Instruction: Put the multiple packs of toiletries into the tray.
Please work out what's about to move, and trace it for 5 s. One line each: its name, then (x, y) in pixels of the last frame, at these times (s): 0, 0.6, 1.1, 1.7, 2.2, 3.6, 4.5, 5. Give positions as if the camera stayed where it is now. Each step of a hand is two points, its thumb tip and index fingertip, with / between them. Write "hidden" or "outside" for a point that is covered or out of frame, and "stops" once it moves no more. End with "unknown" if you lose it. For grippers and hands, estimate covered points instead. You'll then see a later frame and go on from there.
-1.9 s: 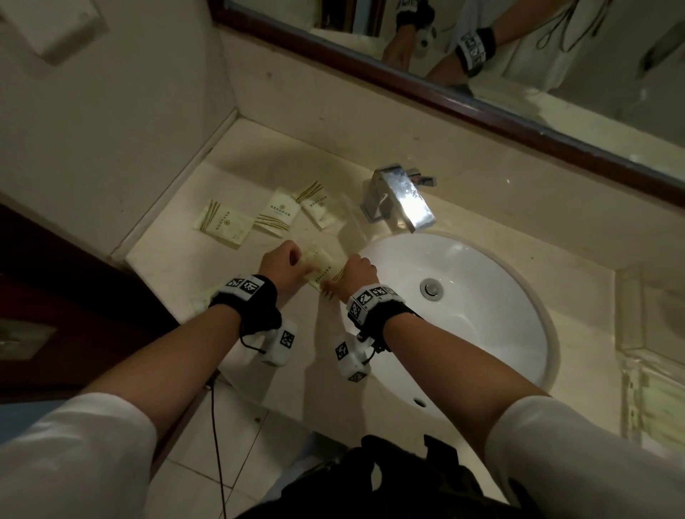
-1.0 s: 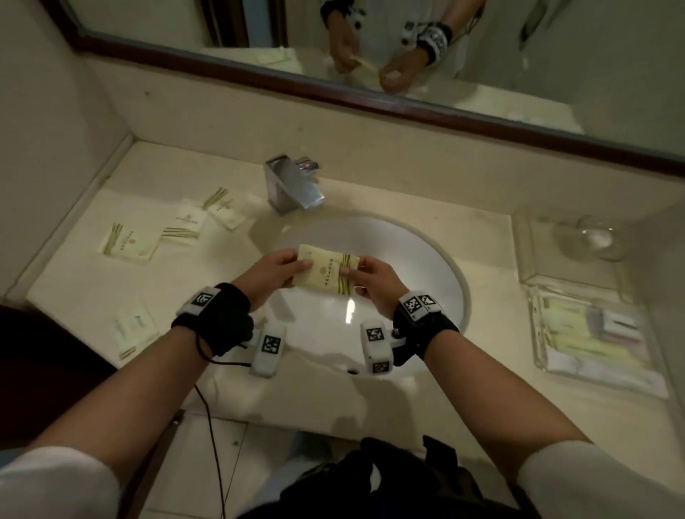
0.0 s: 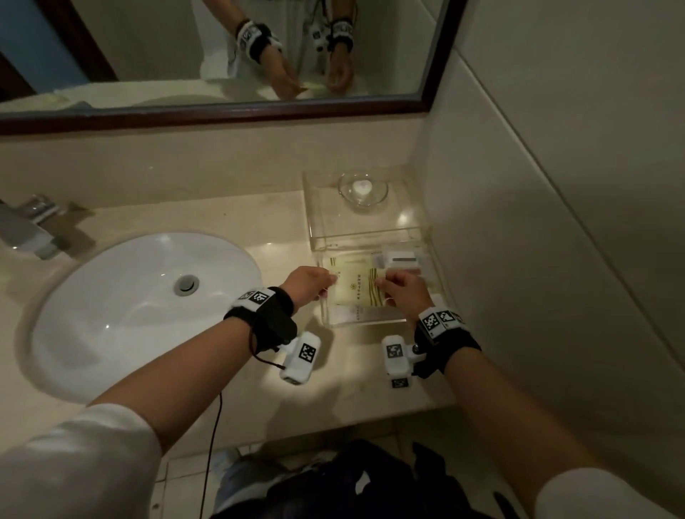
pale yellow striped toiletry packet: (356, 286) (350, 268) (347, 269) (350, 274) (350, 270) (352, 271) (351, 270) (358, 267)
left hand: (335, 277)/(330, 287) (333, 261)/(328, 267) (330, 263)/(324, 268) (343, 287)/(339, 268) (338, 286)/(339, 263) (331, 282)/(337, 264) (330, 276)/(329, 273) (354, 283)/(363, 268)
right hand: (377, 280)/(375, 282) (371, 259)/(374, 259) (365, 256)/(369, 263) (364, 260)/(376, 257) (370, 263)/(367, 251) (375, 272)/(366, 256) (381, 283)/(369, 271) (400, 275)/(398, 254)

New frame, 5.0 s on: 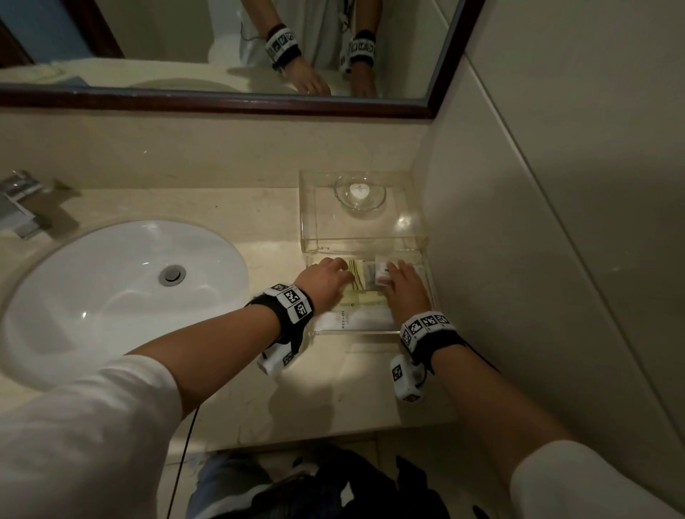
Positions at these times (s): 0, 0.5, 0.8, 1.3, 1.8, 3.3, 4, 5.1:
pale striped packet with green logo: hidden hidden hidden hidden outside outside outside (207, 276)
left hand: (342, 290)/(352, 275) (335, 286)/(351, 275) (337, 285)/(351, 273) (319, 284)/(327, 268) (163, 294)/(172, 278) outside outside (223, 273)/(223, 267)
right hand: (389, 285)/(390, 263) (406, 283)/(393, 258) (406, 295)/(392, 258) (367, 286)/(345, 257) (217, 287)/(188, 276) outside outside (269, 270)/(264, 275)

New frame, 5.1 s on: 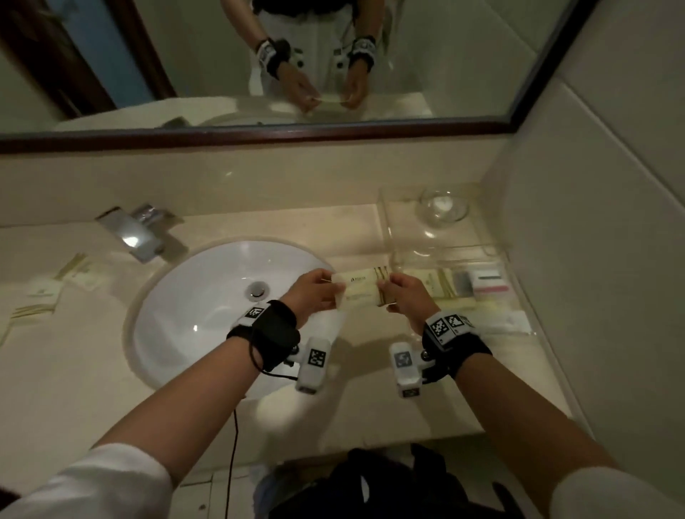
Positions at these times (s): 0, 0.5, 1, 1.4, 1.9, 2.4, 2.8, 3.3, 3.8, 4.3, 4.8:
pale striped packet with green logo: (360, 287) (445, 288) (440, 278) (436, 279) (436, 282) (434, 282) stops
left hand: (345, 285)/(343, 280) (420, 287)/(416, 288) (409, 265)/(406, 270) (404, 271)/(402, 262) (421, 296)/(422, 275) (419, 294)/(416, 272) (412, 297)/(408, 288) (403, 308)/(408, 293) (407, 292)/(409, 290) (411, 288)/(412, 282) (405, 286)/(410, 282)
right hand: (380, 280)/(376, 286) (460, 286)/(459, 294) (455, 274)/(454, 282) (450, 273)/(453, 278) (443, 294)/(440, 273) (443, 295)/(439, 274) (447, 293)/(441, 270) (446, 281)/(442, 272) (449, 286)/(437, 273) (450, 287)/(437, 273) (452, 283)/(444, 268)

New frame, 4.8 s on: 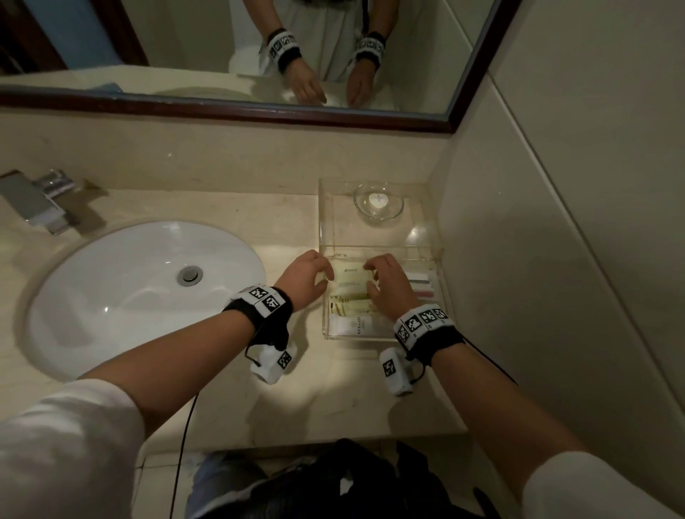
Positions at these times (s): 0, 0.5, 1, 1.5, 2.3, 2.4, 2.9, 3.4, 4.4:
pale yellow striped toiletry packet: hidden outside outside outside outside outside outside outside (265, 275)
left hand: (323, 282)/(329, 278) (256, 278)/(257, 277) (79, 299)/(82, 295) outside outside outside outside outside (244, 268)/(246, 269)
right hand: (372, 282)/(366, 267) (319, 284)/(313, 277) (151, 297)/(145, 291) outside outside/(18, 227) outside/(22, 227) outside/(18, 231) outside (281, 272)/(284, 270)

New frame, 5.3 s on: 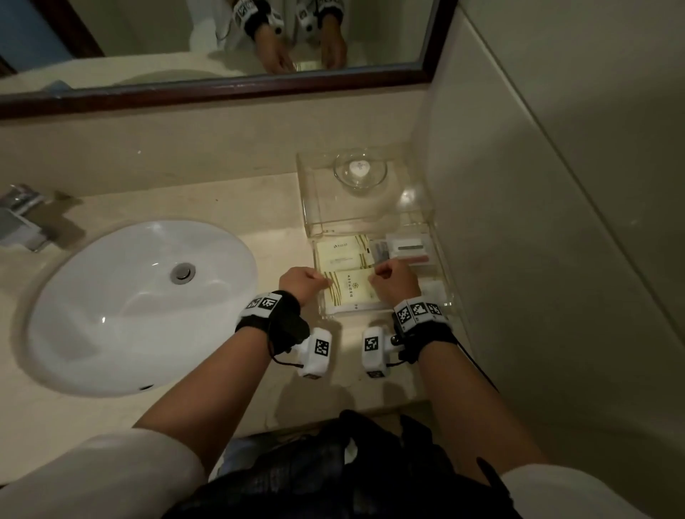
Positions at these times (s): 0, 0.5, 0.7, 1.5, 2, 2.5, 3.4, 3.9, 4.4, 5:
left hand: (334, 280)/(324, 286) (331, 283)/(322, 281) (340, 290)/(336, 284) (337, 294)/(336, 272) (337, 296)/(339, 266) (337, 295)/(337, 262) (328, 277)/(330, 261) (285, 261)/(285, 258) (149, 277)/(155, 275) outside
right hand: (371, 276)/(373, 270) (369, 281)/(375, 270) (365, 296)/(367, 280) (364, 290)/(366, 266) (359, 290)/(361, 255) (360, 290)/(360, 260) (362, 278)/(360, 266) (329, 266)/(328, 263) (198, 278)/(196, 274) outside

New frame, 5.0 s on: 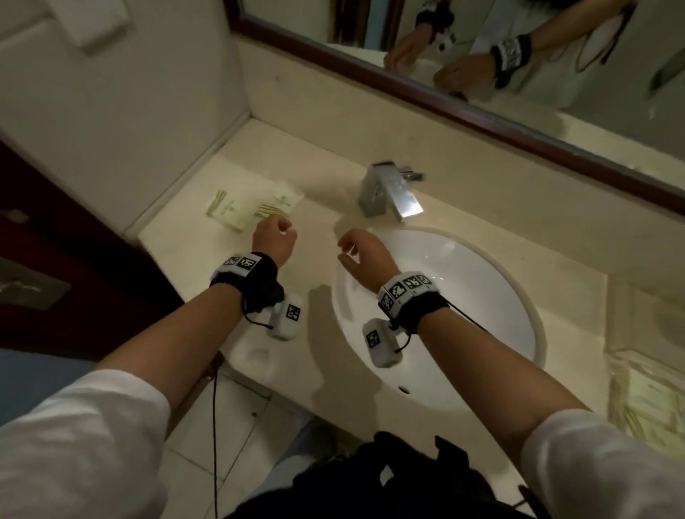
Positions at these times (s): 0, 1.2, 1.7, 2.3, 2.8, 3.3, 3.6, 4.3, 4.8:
pale yellow striped toiletry packet: (279, 202) (285, 201) (324, 243) (487, 320) (682, 425) outside outside stops
left hand: (295, 231)/(291, 227) (281, 214)/(272, 203) (314, 239)/(317, 230) (475, 308)/(477, 306) (661, 410)/(657, 406) outside outside outside outside
right hand: (342, 257)/(343, 249) (294, 193)/(305, 186) (338, 249)/(347, 249) (504, 326)/(510, 332) outside outside outside outside outside

